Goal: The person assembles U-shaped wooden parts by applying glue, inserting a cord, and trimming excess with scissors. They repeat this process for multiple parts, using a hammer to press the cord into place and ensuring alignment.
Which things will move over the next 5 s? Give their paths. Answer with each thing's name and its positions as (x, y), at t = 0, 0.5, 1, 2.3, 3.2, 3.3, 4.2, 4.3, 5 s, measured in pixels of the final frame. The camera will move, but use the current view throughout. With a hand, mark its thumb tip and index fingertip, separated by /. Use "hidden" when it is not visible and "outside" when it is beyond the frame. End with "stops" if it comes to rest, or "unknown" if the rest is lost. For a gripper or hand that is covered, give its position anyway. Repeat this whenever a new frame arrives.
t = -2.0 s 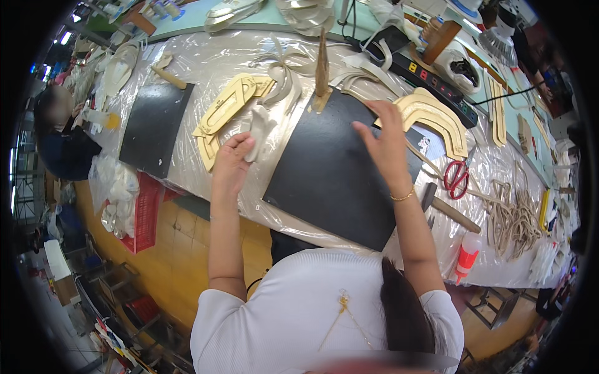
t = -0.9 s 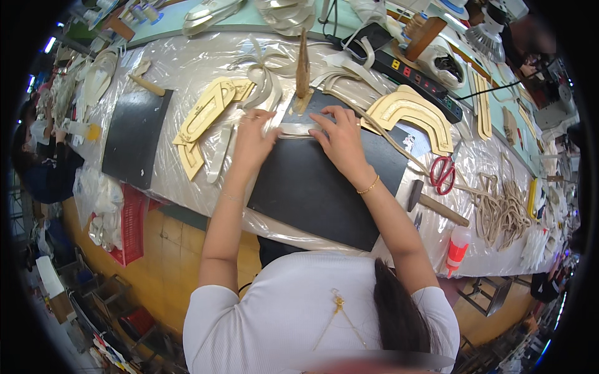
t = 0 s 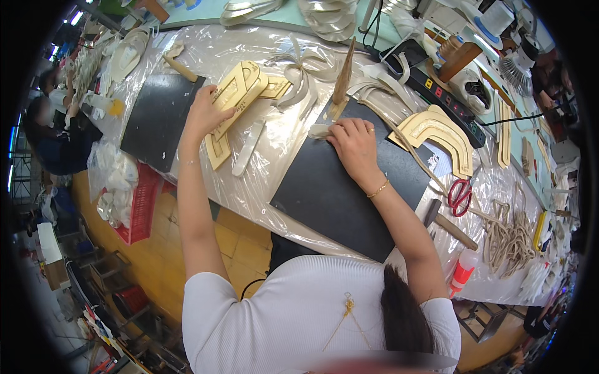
glossy white fabric strip: (321, 131) (331, 130) stops
short U-shaped wooden template: (231, 93) (353, 212) (325, 182) (385, 189) (382, 167) stops
short U-shaped wooden template: (249, 94) (371, 224) (364, 217) (379, 224) (376, 213) stops
glue bottle with red label: (463, 270) (463, 270) (463, 270) (461, 269) (428, 196) (423, 194) (423, 235) (420, 237) (425, 219)
left hand: (234, 111)/(215, 88) (330, 226)/(346, 193) (314, 200)/(314, 160) (346, 220)/(364, 173) (341, 227)/(350, 187) (341, 228)/(350, 186) (337, 229)/(345, 203) stops
right hand: (330, 137)/(332, 129) (339, 126)/(340, 115) (364, 211)/(372, 201) (452, 266)/(471, 263) (405, 194)/(428, 180) (401, 194)/(423, 180) (403, 243)/(428, 217) (398, 246)/(423, 221) (410, 226)/(422, 196)

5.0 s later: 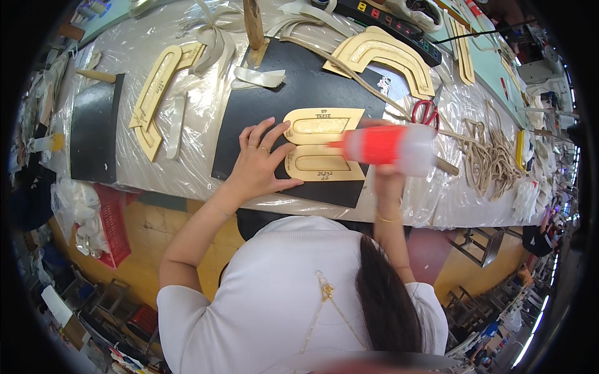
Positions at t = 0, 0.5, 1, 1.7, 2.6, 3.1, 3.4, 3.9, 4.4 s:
glue bottle with red label: (387, 147) (453, 188) (454, 199) stops
grey round-ended fabric strip: hidden hidden (436, 75) (442, 66) (348, 110) (347, 125) (347, 134) (302, 102) (335, 134)
grey round-ended fabric strip: hidden hidden (436, 75) (442, 66) (348, 110) (347, 125) (347, 134) (302, 102) (335, 134)
left hand: (297, 180)/(291, 150) (285, 160)/(282, 132) (281, 157)/(278, 119) (293, 132)/(282, 92) (336, 127)/(348, 109) (338, 140)/(346, 121) (334, 130)/(337, 123) (282, 98)/(282, 91) (323, 139)/(327, 127)
right hand: (373, 160)/(380, 124) (439, 190)/(461, 181) (441, 74)/(445, 84) (461, 79)/(458, 81) (347, 128)/(353, 122) (349, 140)/(353, 136) (351, 149)/(354, 145) (474, 174)/(468, 172) (343, 141)/(341, 133)

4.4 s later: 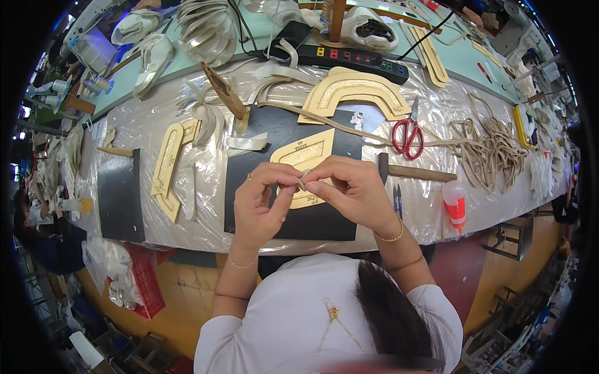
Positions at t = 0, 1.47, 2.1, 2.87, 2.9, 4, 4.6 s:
grey round-ended fabric strip: (301, 181) (321, 163) (315, 182) (316, 184) (319, 184) (339, 185) (316, 185)
grey round-ended fabric strip: (301, 181) (321, 163) (315, 182) (313, 184) (315, 185) (315, 190) (316, 196)
left hand: (295, 187)/(293, 177) (308, 189)/(310, 176) (307, 193)/(307, 179) (277, 175)/(282, 171) (272, 173)/(277, 170) (308, 166)/(310, 169) (302, 192)/(316, 178)
right hand: (307, 186)/(306, 179) (315, 180)/(316, 179) (318, 186)/(319, 184) (373, 202)/(370, 203) (389, 202)/(383, 204) (485, 240)/(489, 245) (303, 213)/(322, 200)

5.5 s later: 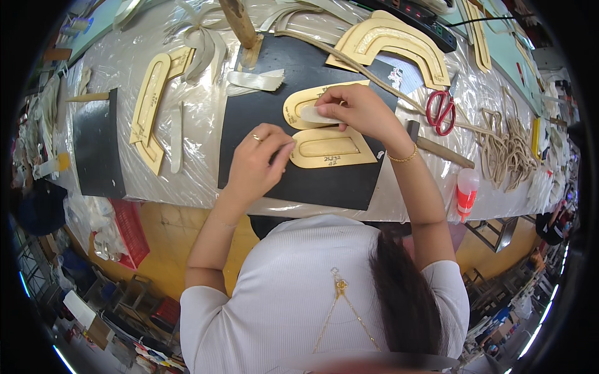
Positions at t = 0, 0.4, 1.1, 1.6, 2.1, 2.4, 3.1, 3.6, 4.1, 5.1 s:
grey round-ended fabric strip: (319, 115) (315, 111) (322, 110) (323, 109) (327, 104) stops
grey round-ended fabric strip: (275, 157) hidden hidden hidden (286, 124) (311, 117) (332, 147) (340, 150) (298, 92) (351, 147)
left hand: (289, 147)/(289, 142) (296, 149)/(296, 144) (299, 147)/(302, 139) (300, 146)/(304, 138) (289, 118)/(292, 112) (305, 125)/(304, 106) (321, 155)/(324, 139) (315, 117)/(321, 116) (272, 80)/(281, 83) (334, 143)/(354, 130)
right hand: (317, 109)/(319, 109) (311, 104)/(322, 103) (344, 103)/(346, 90) (347, 102)/(352, 93) (349, 116)/(351, 100) (313, 129)/(323, 120) (335, 159)/(338, 154) (361, 194)/(367, 196) (401, 234)/(404, 233) (381, 152)/(380, 134)

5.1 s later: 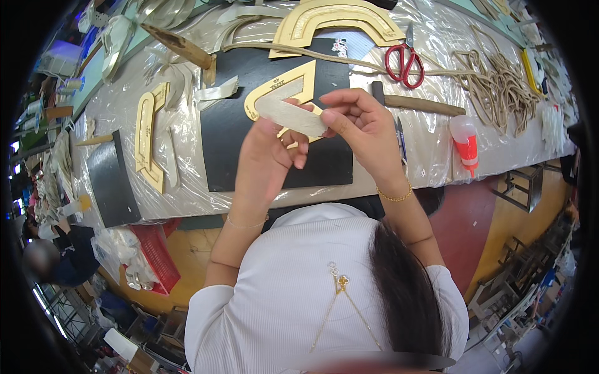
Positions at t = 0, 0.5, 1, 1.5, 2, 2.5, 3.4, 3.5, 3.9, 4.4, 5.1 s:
grey round-ended fabric strip: (291, 116) (275, 120) (286, 116) (285, 110) (277, 108) (262, 115) (306, 126) (302, 126) (299, 134) stops
left hand: (264, 114)/(294, 102) (298, 130)/(297, 113) (304, 137)/(304, 125) (299, 121)/(296, 115) (300, 124)/(299, 117) (255, 114)/(260, 114) (276, 165)/(267, 148) (278, 169)/(271, 150) (288, 175)/(280, 144) stops
right hand: (323, 112)/(320, 97) (313, 134)/(312, 119) (319, 124)/(325, 120) (332, 115)/(338, 111) (313, 122)/(311, 116) (458, 188)/(461, 181) (292, 133)/(293, 129) (290, 135)/(292, 130) (287, 138)/(293, 136) (295, 138)/(304, 136) (314, 123)/(321, 119)

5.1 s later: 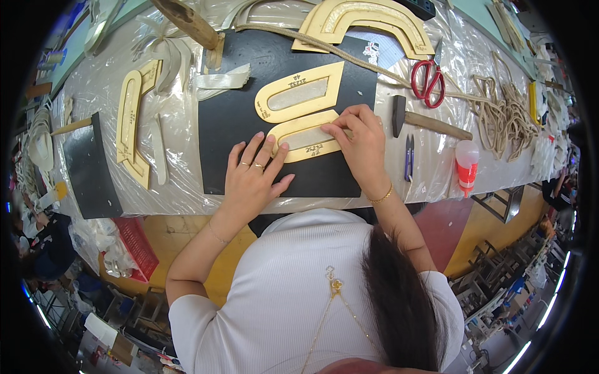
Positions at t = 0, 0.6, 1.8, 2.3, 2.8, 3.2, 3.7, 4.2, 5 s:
short U-shaped wooden template: (307, 137) (307, 137) (307, 137) (317, 134) (324, 156) (312, 159) stops
grey round-ended fabric strip: (307, 137) (309, 137) (309, 137) (316, 134) (325, 157) (311, 159) stops
long beige cord: (344, 55) (344, 55) (322, 28) (518, 115) (453, 137) (393, 158) (391, 163) (393, 162) (394, 169)
left hand: (287, 176)/(284, 146) (295, 179)/(294, 144) (276, 124)/(278, 102) (305, 158)/(315, 119) (308, 180)/(305, 155) (293, 180)/(298, 163) (303, 185)/(297, 158) (297, 182)/(296, 170) (292, 173)/(296, 164)
right hand: (327, 128)/(336, 125) (342, 129)/(356, 111) (334, 50)/(347, 33) unknown

